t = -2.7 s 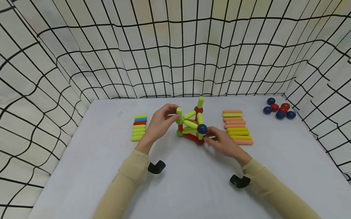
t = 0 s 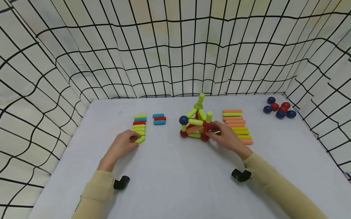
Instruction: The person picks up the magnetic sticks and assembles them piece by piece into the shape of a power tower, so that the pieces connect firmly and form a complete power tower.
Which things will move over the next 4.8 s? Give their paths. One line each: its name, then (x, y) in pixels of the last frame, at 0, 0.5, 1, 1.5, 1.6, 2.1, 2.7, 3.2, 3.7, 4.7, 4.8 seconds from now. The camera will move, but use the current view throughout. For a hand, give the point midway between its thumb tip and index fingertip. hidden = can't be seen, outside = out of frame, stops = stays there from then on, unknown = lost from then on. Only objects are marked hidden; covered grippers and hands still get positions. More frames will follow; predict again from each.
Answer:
short lime magnetic stick: (201, 99) (201, 99) (201, 99) (188, 100) (187, 100) (184, 102) (181, 105) (180, 107) (181, 108) (190, 119) (191, 119)
short lime magnetic stick: (140, 140) (165, 121) (182, 113) (187, 120) (186, 121) (187, 124) (201, 120) (204, 119) (205, 117) (213, 110) (213, 109)
left hand: (132, 140) (159, 123) (176, 114) (175, 106) (178, 103) (178, 104) (176, 109) (175, 111) (175, 112) (186, 128) (187, 129)
right hand: (199, 131) (198, 131) (196, 129) (194, 123) (192, 123) (197, 120) (198, 110) (201, 113) (198, 125) (269, 107) (271, 109)

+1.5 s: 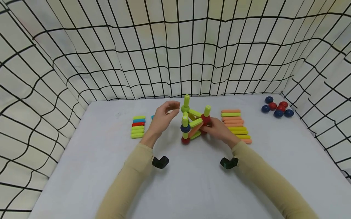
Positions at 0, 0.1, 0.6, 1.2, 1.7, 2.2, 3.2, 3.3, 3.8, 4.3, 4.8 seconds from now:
short lime magnetic stick: (186, 100) (185, 100) (182, 103) (180, 106) (179, 108) (180, 108) (189, 120) stops
short lime magnetic stick: (185, 120) (185, 121) (186, 124) (200, 120) (203, 119) (204, 118) (212, 110) stops
dark blue ball: (278, 113) (278, 113) (278, 113) (278, 113) (278, 113) (278, 113) (280, 112) (280, 112) (278, 114) (233, 99) (216, 102)
left hand: (174, 107) (176, 103) (176, 104) (174, 109) (174, 112) (174, 113) (185, 128) stops
right hand: (192, 124) (191, 124) (196, 120) (196, 111) (200, 113) (197, 125) (267, 106) (269, 108) (272, 111) (228, 98) (209, 101)

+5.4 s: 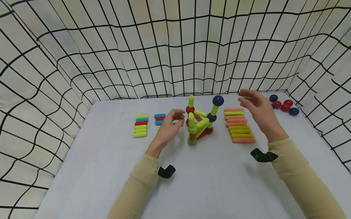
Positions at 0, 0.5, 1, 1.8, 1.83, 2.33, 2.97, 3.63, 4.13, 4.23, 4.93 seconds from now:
magnetic stick and ball tower: (200, 123) (200, 124) (200, 129) (200, 120) (201, 120) (202, 120) (203, 120) (204, 120) (203, 127) (204, 128) (205, 130)
short lime magnetic stick: (191, 119) (193, 122) (208, 129) (213, 114) (213, 114) (216, 113) (219, 110) (219, 110) (217, 111) stops
short lime magnetic stick: (214, 110) (215, 110) (210, 110) (201, 97) (201, 97) (201, 97) (199, 98) (199, 97) (190, 112) (190, 116) (191, 120)
dark blue ball: (218, 100) (218, 101) (212, 100) (202, 87) (202, 87) (201, 86) (199, 88) (199, 88) (189, 102) (189, 106) (190, 111)
dark blue ball: (270, 107) (270, 107) (270, 107) (244, 99) (240, 100) (219, 106) (221, 100) (221, 101) (218, 101) stops
left hand: (178, 117) (183, 111) (184, 126) (185, 118) (186, 118) (185, 118) (186, 121) (191, 100) (186, 117) (187, 122) (189, 128)
right hand: (234, 96) (272, 107) (263, 105) (237, 99) (234, 99) (213, 104) (215, 100) (244, 95) (294, 106) (293, 108) (287, 109)

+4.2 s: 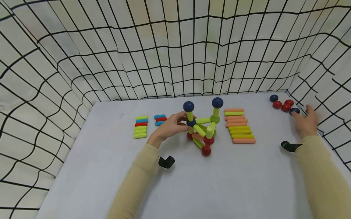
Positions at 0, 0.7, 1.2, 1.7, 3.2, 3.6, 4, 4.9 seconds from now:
magnetic stick and ball tower: (203, 129) (204, 130) (205, 128) (201, 119) (197, 118) stops
short lime magnetic stick: (216, 112) (216, 113) (214, 108) (204, 98) stops
short lime magnetic stick: (190, 116) (191, 121) (191, 118) (188, 113) (183, 109) stops
dark blue ball: (189, 106) (189, 112) (190, 109) (186, 104) (181, 100) stops
dark blue ball: (217, 103) (217, 104) (215, 99) (204, 88) stops
dark blue ball: (295, 111) (295, 112) (258, 95) (220, 107) (211, 106) stops
long peach magnetic stick: (243, 141) (243, 141) (243, 141) (243, 141) (243, 141) (239, 144) (231, 139) (206, 100)
left hand: (187, 123) (188, 129) (189, 125) (186, 117) (180, 112) unknown
right hand: (294, 108) (288, 109) (250, 93) (213, 107) (245, 127) (237, 143) (223, 140) (203, 106)

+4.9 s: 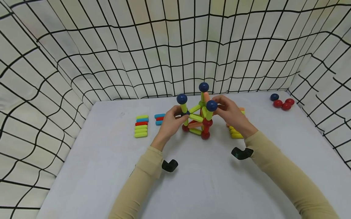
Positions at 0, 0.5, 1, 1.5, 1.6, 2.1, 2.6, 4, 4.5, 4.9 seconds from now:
short lime magnetic stick: (202, 97) (197, 101) (191, 105) (185, 109) (185, 109) (185, 109) (185, 113) stops
short lime magnetic stick: (184, 108) (184, 108) (184, 110) (208, 119) stops
dark blue ball: (182, 99) (182, 99) (182, 100) (211, 111) stops
dark blue ball: (203, 87) (203, 87) (201, 87) (185, 99) (186, 100) (185, 100) (185, 104) stops
dark blue ball: (212, 106) (212, 106) (213, 104) (205, 89) (205, 88) (205, 89) (202, 90) stops
long peach magnetic stick: (206, 100) (204, 103) (204, 103) (197, 103) stops
long yellow magnetic stick: (237, 136) (237, 136) (237, 136) (237, 136) (237, 136) (237, 136) (237, 136) (240, 140) (225, 118) (207, 102)
left hand: (181, 112) (181, 112) (180, 114) (189, 126) (182, 119) (179, 112) (177, 115) stops
right hand: (203, 105) (203, 107) (205, 119) (205, 108) (206, 109) (222, 119) (241, 131) (233, 142) (217, 116) (204, 106)

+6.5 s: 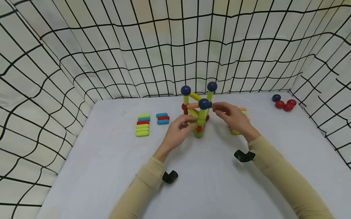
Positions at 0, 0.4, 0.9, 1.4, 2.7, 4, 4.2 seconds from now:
short lime magnetic stick: (203, 114) (207, 111) (213, 112) stops
dark blue ball: (204, 104) (209, 101) (215, 102) stops
dark blue ball: (186, 91) (186, 92) (188, 99) stops
long peach magnetic stick: (193, 106) (196, 105) (200, 109) stops
long yellow magnetic stick: (236, 132) (236, 132) (236, 132) (242, 134) (220, 106) (207, 97) (206, 99)
left hand: (189, 122) (179, 107) (182, 111) stops
right hand: (206, 110) (215, 115) (241, 124) (242, 127) (212, 103) (201, 98) (200, 99)

